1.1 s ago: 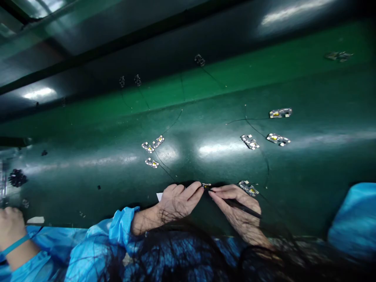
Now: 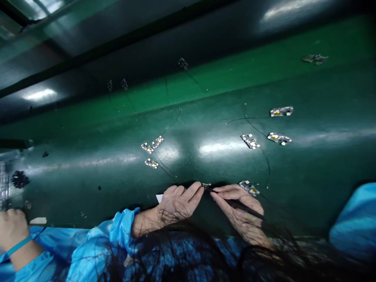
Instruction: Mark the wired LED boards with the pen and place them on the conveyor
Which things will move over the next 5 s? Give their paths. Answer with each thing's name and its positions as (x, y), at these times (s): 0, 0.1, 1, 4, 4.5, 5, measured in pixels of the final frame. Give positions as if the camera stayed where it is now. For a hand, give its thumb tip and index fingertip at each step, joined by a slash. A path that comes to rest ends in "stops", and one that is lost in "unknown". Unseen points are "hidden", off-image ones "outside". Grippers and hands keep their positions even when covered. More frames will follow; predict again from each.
black pen-like tweezers: (239, 205) (237, 205) (236, 205) hidden (281, 234) (226, 231)
small white sticker sheet: (159, 198) (159, 198) (159, 198) hidden (153, 187) (200, 228)
wired LED board: (205, 186) (205, 186) (205, 186) (161, 72) stops
wired LED board: (315, 59) (315, 59) (315, 59) hidden (198, 181) (196, 183)
left hand: (189, 195)/(201, 191) (189, 195)/(201, 191) (191, 192)/(202, 191) (224, 76)/(214, 73) (193, 183)/(192, 178) (194, 209)/(200, 198)

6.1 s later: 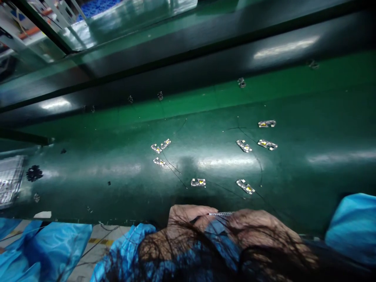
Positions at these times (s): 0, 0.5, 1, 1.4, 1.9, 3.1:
black pen-like tweezers: hidden hidden (229, 208) (232, 193) (229, 195) (228, 196)
small white sticker sheet: hidden hidden (209, 214) (160, 189) stops

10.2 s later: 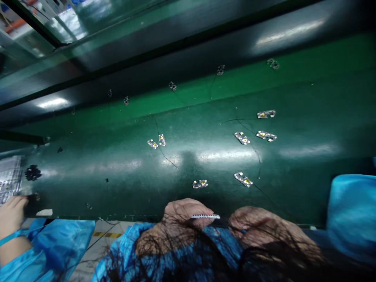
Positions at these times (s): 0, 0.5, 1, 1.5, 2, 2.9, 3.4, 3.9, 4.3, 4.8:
black pen-like tweezers: hidden (239, 197) (232, 198) (231, 199) stops
small white sticker sheet: hidden (181, 204) (162, 192) stops

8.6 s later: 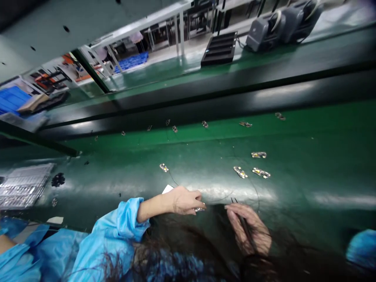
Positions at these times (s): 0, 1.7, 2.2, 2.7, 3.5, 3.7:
black pen-like tweezers: (244, 223) hidden hidden hidden (232, 224) (231, 224)
small white sticker sheet: (168, 190) (210, 235) (211, 237) (205, 234) (167, 214) (167, 214)
left hand: (196, 215)/(203, 207) (212, 235)/(218, 237) (213, 235)/(219, 241) (207, 231)/(208, 226) (192, 215)/(203, 214) (193, 215)/(202, 213)

